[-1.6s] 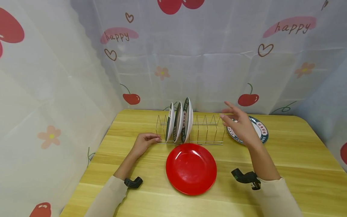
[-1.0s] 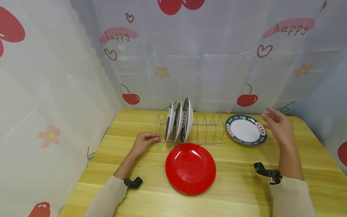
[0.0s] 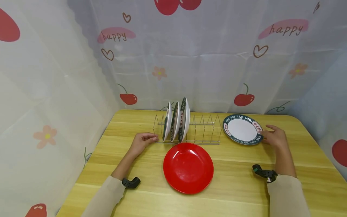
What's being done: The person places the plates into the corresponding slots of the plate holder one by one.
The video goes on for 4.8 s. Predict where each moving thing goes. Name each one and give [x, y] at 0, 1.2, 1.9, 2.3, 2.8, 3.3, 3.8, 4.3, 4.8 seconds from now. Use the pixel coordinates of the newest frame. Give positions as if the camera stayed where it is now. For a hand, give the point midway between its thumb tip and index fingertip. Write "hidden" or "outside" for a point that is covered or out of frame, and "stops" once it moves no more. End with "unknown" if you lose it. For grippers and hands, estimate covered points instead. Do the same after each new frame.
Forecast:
white plate with green lettered rim: [243, 130] [242, 128] [244, 123] [242, 119] [244, 113] [236, 110] [220, 113] [210, 116] [204, 119]
right hand: [266, 128] [259, 125] [260, 116] [259, 111] [262, 107] [254, 103] [235, 106] [224, 109] [215, 111]

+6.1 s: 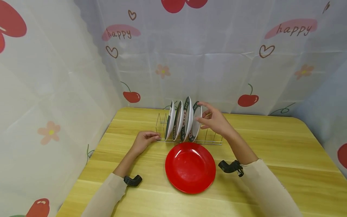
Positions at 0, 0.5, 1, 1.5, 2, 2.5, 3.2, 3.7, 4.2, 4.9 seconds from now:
red plate: [190, 168] [190, 168] [190, 168] [190, 168] [190, 168] [192, 168] [195, 170] [198, 171] [204, 167] [220, 142]
right hand: [198, 111] [202, 118] [209, 142] [211, 148] [208, 154] [208, 155] [208, 153] [210, 151] [217, 146] [242, 125]

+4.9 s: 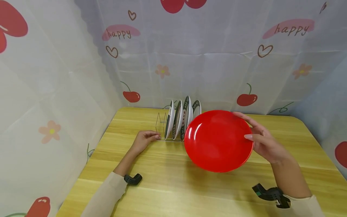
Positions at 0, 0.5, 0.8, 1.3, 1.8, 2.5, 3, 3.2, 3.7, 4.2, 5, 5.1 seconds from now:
red plate: [219, 141] [228, 124] [231, 114] [228, 111] [220, 112] [210, 115] [206, 117] stops
right hand: [241, 124] [253, 110] [255, 101] [246, 96] [232, 99] [215, 101] [209, 104] [209, 105] [207, 106] [209, 106] [225, 115] [227, 117]

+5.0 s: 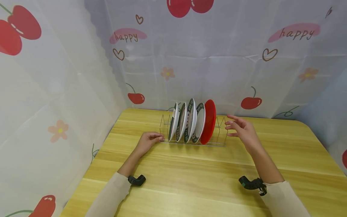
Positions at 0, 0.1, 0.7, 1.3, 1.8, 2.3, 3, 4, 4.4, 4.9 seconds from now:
white plate with green lettered rim: [200, 122] [200, 122] [200, 122] [200, 123] [203, 124] [204, 124] [204, 124] [209, 114] stops
red plate: [209, 122] [209, 122] [209, 122] [210, 121] [213, 122] [214, 122] [214, 121] [215, 112] stops
wire plate rack: [194, 133] [194, 133] [193, 133] [194, 133] [195, 135] [196, 135] [196, 136] [196, 144] stops
left hand: [164, 137] [164, 137] [164, 136] [165, 138] [167, 144] [162, 134] [160, 125] [165, 142] [162, 132] [170, 112]
right hand: [230, 118] [231, 119] [225, 127] [228, 127] [231, 126] [235, 120] [221, 124] [227, 119] [236, 117] [228, 130]

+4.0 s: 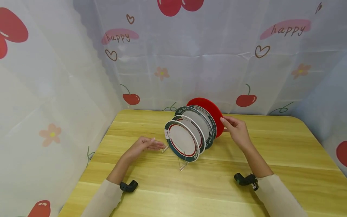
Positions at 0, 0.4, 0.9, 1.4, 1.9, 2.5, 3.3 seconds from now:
white plate with green lettered rim: [204, 113] [205, 113] [205, 113] [204, 112] [199, 111] [196, 112] [196, 112]
red plate: [209, 111] [210, 110] [210, 110] [208, 107] [200, 105] [197, 106] [196, 107]
wire plate rack: [191, 143] [191, 145] [191, 145] [192, 146] [192, 150] [194, 153] [196, 154]
left hand: [161, 142] [157, 132] [165, 112] [172, 115] [172, 122] [172, 128] [172, 129]
right hand: [222, 118] [230, 115] [223, 128] [220, 127] [224, 126] [223, 124] [222, 123]

